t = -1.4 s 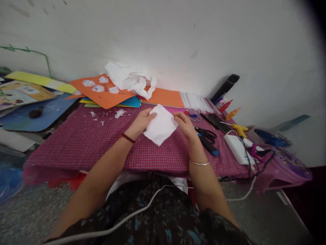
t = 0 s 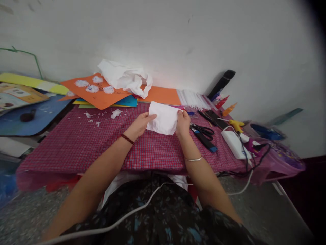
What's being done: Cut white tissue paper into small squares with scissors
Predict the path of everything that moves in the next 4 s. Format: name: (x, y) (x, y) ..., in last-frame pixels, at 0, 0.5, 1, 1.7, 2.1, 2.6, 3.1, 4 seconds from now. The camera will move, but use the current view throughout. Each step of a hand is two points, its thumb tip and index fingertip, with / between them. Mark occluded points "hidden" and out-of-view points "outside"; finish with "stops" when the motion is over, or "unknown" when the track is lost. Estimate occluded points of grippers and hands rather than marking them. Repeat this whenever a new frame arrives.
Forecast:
small white tissue sheet: (164, 118) (162, 113) (163, 111) (156, 118) (158, 121) (159, 121) (159, 121) (162, 126)
left hand: (156, 112)/(155, 114) (152, 112)/(150, 118) (151, 107)/(157, 107) (160, 120)/(160, 115) (161, 125)/(161, 117) (158, 118)/(158, 117) (152, 113)/(154, 114) (156, 116)/(156, 120)
right hand: (179, 109)/(177, 113) (171, 112)/(172, 117) (173, 111)/(173, 115) (160, 119)/(163, 117) (164, 116)/(164, 114) (162, 118)/(165, 113) (168, 112)/(169, 113) (165, 115)/(166, 118)

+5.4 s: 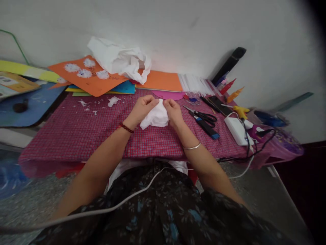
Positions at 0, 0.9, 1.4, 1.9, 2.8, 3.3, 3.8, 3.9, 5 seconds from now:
left hand: (160, 100)/(153, 107) (155, 107)/(152, 106) (147, 108)/(147, 107) (155, 102)/(153, 106) (158, 108)/(157, 110) (156, 110)/(155, 111) (154, 103)/(153, 105) (149, 98)/(148, 101) (154, 101)/(154, 101)
right hand: (163, 99)/(163, 105) (160, 107)/(162, 109) (165, 100)/(168, 107) (165, 100)/(165, 105) (160, 106)/(162, 106) stops

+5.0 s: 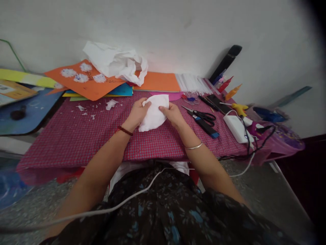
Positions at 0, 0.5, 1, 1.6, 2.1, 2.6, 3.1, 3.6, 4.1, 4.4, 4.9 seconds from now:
small white tissue sheet: (154, 113) (151, 106) (151, 105) (150, 110) (149, 112) (148, 113) (152, 119) (151, 120) (151, 120) (152, 120) (154, 117)
left hand: (151, 103)/(151, 102) (145, 96)/(145, 97) (144, 94)/(144, 96) (144, 93)/(145, 95) (141, 96)/(141, 101) (140, 99)/(137, 101) (156, 109)/(156, 112) (154, 110)/(153, 111) (156, 109)/(155, 111) (156, 109)/(156, 111) (154, 109)/(152, 109)
right hand: (158, 105)/(160, 106) (159, 103)/(158, 106) (158, 105)/(158, 106) (161, 105)/(159, 106) (164, 104)/(165, 105) (161, 106)/(165, 107) (158, 111)/(155, 108) (156, 113)/(151, 107) (157, 110)/(154, 109) (157, 110)/(154, 109) (165, 103)/(165, 106)

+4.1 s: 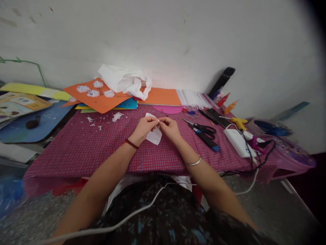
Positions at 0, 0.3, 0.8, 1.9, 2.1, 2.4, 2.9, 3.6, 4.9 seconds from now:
small white tissue sheet: (154, 132) (154, 133) (157, 129) (155, 122) (157, 122) (158, 121) (163, 125) (165, 125) (161, 127)
right hand: (159, 123)/(156, 122) (160, 123)/(156, 122) (167, 117)/(167, 120) (166, 115)/(167, 111) (160, 122)/(162, 111) (162, 121)/(162, 116) (170, 119)/(169, 120) (170, 119)/(169, 120) (164, 119)/(164, 120)

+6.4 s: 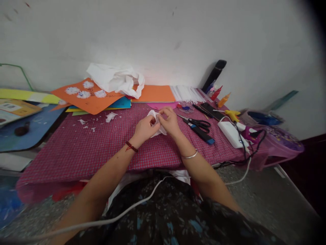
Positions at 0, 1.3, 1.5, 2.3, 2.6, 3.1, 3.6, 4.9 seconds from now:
left hand: (158, 124)/(155, 125) (151, 118)/(148, 120) (149, 112)/(145, 114) (151, 120)/(147, 121) (149, 118)/(143, 120) (159, 128)/(157, 129) (165, 132)/(162, 134) (147, 119)/(149, 117)
right hand: (159, 115)/(158, 116) (165, 109)/(166, 112) (163, 108)/(164, 111) (159, 121)/(163, 122) (159, 120)/(165, 122) (161, 121)/(163, 121) (160, 118)/(158, 116) (158, 116)/(156, 119)

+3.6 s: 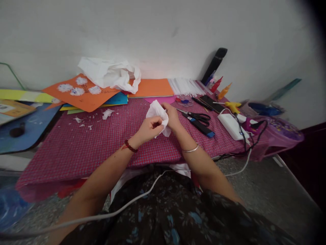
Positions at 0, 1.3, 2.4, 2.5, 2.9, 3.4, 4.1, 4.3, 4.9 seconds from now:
small white tissue sheet: (159, 116) (151, 120) (152, 119) (150, 116) (154, 123) (151, 120) (154, 122) (154, 121) (152, 124)
left hand: (163, 126)/(161, 128) (145, 114)/(146, 112) (142, 104)/(137, 117) (140, 103)/(139, 115) (151, 117)/(153, 111) (144, 104)/(143, 114) (149, 110)/(145, 115) (148, 109)/(144, 113) (150, 107)/(145, 112)
right hand: (158, 112)/(156, 110) (156, 110)/(154, 113) (160, 107)/(163, 114) (160, 106)/(162, 113) (157, 109)/(158, 111) (158, 107)/(158, 110) (160, 107)/(162, 113) (162, 103)/(164, 109) (153, 115)/(152, 112)

